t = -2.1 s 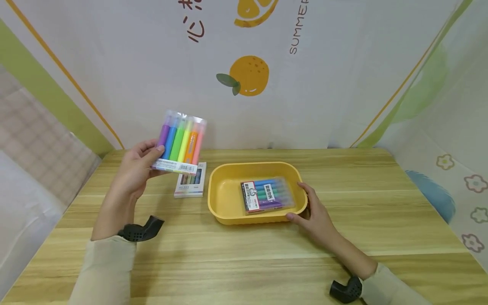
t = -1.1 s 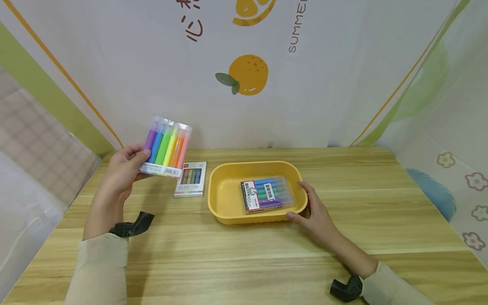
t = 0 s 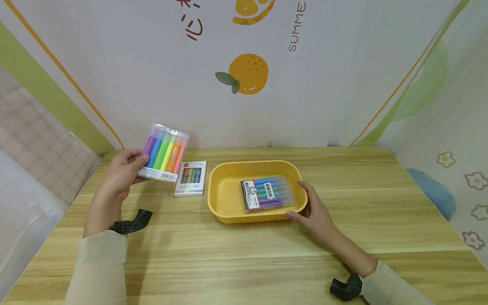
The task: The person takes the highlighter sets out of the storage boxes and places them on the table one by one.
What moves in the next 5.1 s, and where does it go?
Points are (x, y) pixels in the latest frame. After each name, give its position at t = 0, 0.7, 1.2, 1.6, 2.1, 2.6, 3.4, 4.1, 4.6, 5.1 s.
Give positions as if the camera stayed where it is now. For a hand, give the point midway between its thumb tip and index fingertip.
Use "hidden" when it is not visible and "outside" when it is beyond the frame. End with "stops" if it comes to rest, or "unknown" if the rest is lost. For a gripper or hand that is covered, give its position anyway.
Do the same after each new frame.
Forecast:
neon rainbow highlighter pack: (165, 153) (166, 155) (163, 157) (164, 160) (164, 164) (164, 167) (163, 169) (163, 172) (165, 174) (166, 176)
left hand: (144, 154) (145, 155) (144, 156) (144, 158) (144, 162) (146, 164) (144, 167) (144, 169) (146, 174) (147, 177)

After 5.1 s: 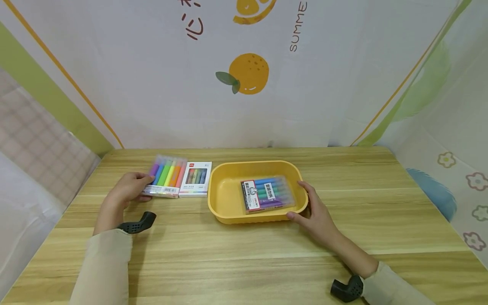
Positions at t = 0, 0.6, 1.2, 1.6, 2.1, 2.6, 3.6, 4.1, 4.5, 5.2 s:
left hand: (147, 178) (148, 181) (147, 183) (147, 183) (150, 183) (150, 181) (167, 160) (179, 157) (193, 151) (213, 143)

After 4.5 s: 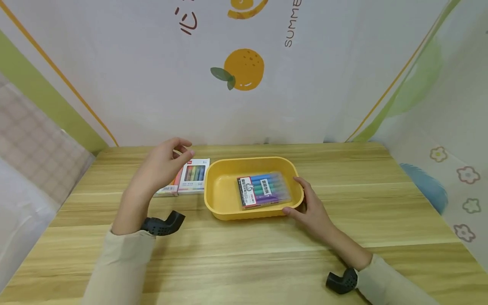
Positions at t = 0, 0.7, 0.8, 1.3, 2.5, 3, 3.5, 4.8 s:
left hand: (189, 149) (209, 140) (210, 141) (221, 149) (241, 166) (244, 170) (244, 173) (247, 180)

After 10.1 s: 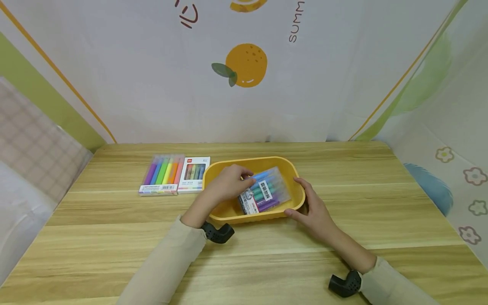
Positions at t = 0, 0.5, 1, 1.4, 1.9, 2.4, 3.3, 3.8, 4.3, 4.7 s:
blue, green and purple highlighter pack: (264, 191) (264, 191) (264, 191) (264, 191) (264, 191) (266, 192) (265, 190) (261, 188) (260, 184) (258, 180)

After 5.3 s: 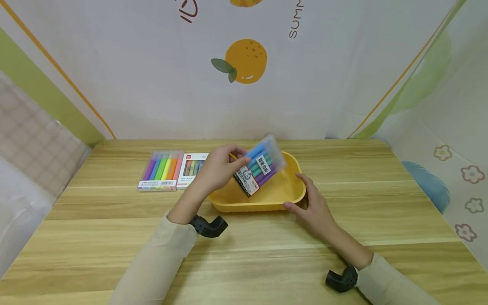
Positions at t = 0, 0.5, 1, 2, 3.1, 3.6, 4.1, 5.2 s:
blue, green and purple highlighter pack: (258, 166) (255, 159) (229, 141) (208, 132) (164, 140) (149, 139) (143, 139) (135, 145)
left hand: (246, 158) (238, 152) (209, 138) (185, 128) (137, 144) (125, 146) (119, 144) (114, 149)
right hand: (287, 188) (287, 188) (290, 189) (295, 196) stops

